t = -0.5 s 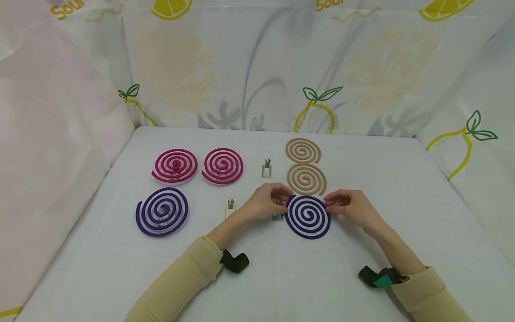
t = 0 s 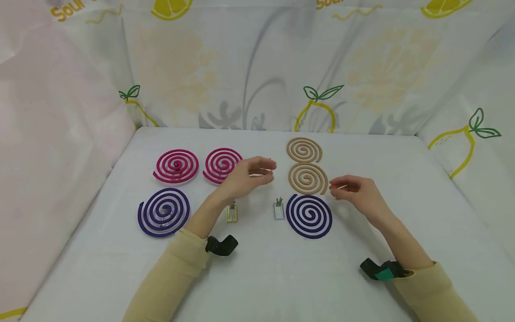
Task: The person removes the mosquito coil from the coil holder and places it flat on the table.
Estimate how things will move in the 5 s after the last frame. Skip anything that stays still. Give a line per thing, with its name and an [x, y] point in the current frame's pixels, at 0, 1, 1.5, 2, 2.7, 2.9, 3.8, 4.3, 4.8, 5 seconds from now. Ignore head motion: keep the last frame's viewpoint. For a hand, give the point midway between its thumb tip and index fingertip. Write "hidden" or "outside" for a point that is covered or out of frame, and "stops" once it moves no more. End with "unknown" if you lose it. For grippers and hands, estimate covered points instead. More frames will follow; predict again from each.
pink mosquito coil: [223, 165] [223, 165] [223, 165] [223, 165] [224, 166] [224, 166] [228, 160] [235, 155] [243, 153] [247, 150]
left hand: [270, 173] [200, 149] [201, 154] [205, 158] [205, 160] [205, 160] [209, 154] [216, 153] [223, 150] [229, 149]
right hand: [326, 187] [270, 137] [245, 150] [237, 164] [237, 167] [237, 167] [239, 161] [245, 156] [253, 151] [259, 147]

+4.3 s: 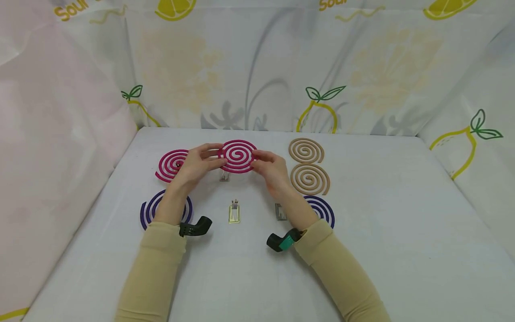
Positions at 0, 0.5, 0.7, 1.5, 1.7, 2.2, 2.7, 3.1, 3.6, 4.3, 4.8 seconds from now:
pink mosquito coil: [237, 156] [245, 153] [250, 150] [287, 148] [298, 145] [315, 144] [330, 143] [335, 143] [338, 148] [343, 152] [342, 153]
left hand: [219, 153] [226, 151] [231, 149] [269, 147] [280, 145] [297, 143] [311, 142] [316, 143] [320, 150] [328, 155] [329, 157]
right hand: [247, 157] [256, 151] [262, 148] [299, 145] [310, 143] [329, 140] [344, 139] [350, 142] [357, 145] [359, 154] [360, 153]

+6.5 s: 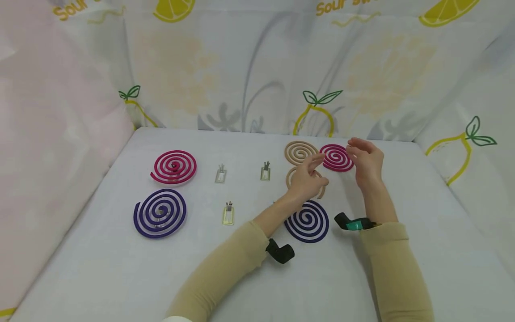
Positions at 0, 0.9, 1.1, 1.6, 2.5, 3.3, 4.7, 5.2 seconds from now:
purple mosquito coil: [160, 213] [160, 213] [160, 213] [160, 213] [160, 213] [160, 213] [159, 209] [182, 195]
left hand: [322, 167] [241, 176] [220, 180] [161, 187] [139, 201] [140, 207] [139, 204] [162, 190]
right hand: [345, 142] [293, 149] [275, 156] [208, 175] [177, 208] [174, 216] [175, 211] [199, 194]

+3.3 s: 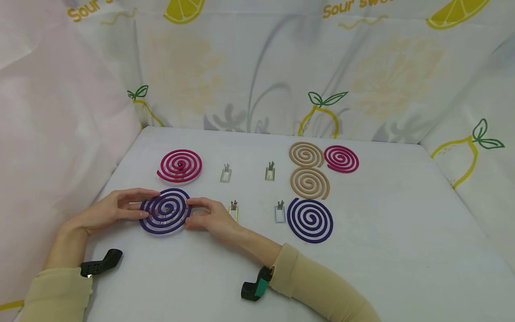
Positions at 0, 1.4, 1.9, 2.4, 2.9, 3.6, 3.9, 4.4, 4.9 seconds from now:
purple mosquito coil: [166, 211] [165, 207] [188, 193] [217, 189] [237, 191] [259, 192] [268, 191] [289, 185] [306, 180]
left hand: [147, 204] [146, 201] [169, 188] [197, 185] [217, 188] [237, 187] [246, 186] [267, 180] [281, 175]
right hand: [180, 214] [181, 209] [205, 193] [233, 188] [253, 190] [276, 190] [286, 189] [305, 184] [322, 177]

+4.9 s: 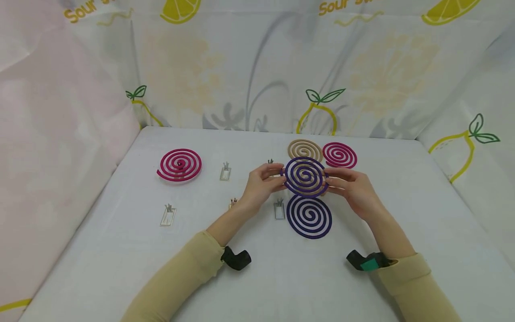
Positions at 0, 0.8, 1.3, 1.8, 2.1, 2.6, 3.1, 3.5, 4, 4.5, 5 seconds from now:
purple mosquito coil: [305, 177] [325, 171] [340, 170] [346, 172] [348, 175] [348, 179] [349, 182] [351, 184] stops
left hand: [280, 172] [301, 168] [316, 167] [323, 171] [325, 174] [326, 179] [326, 181] [329, 183] [335, 186] stops
right hand: [321, 174] [341, 168] [356, 167] [364, 168] [364, 171] [365, 175] [366, 176] [366, 178] [370, 179] stops

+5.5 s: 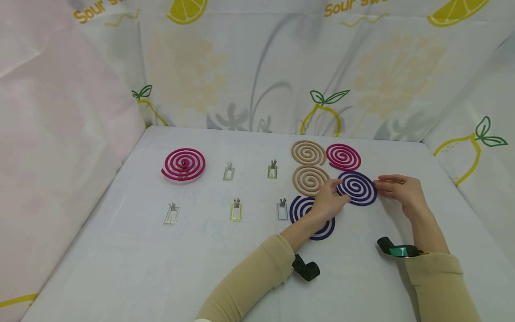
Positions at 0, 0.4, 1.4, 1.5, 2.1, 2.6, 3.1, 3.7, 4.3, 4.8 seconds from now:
left hand: [343, 190] [342, 190] [328, 185] [323, 185] [260, 173] [197, 155] [163, 149] [158, 153] [161, 157] [162, 156]
right hand: [374, 180] [373, 180] [360, 163] [355, 163] [324, 157] [270, 157] [235, 149] [205, 148] [198, 164] [196, 172]

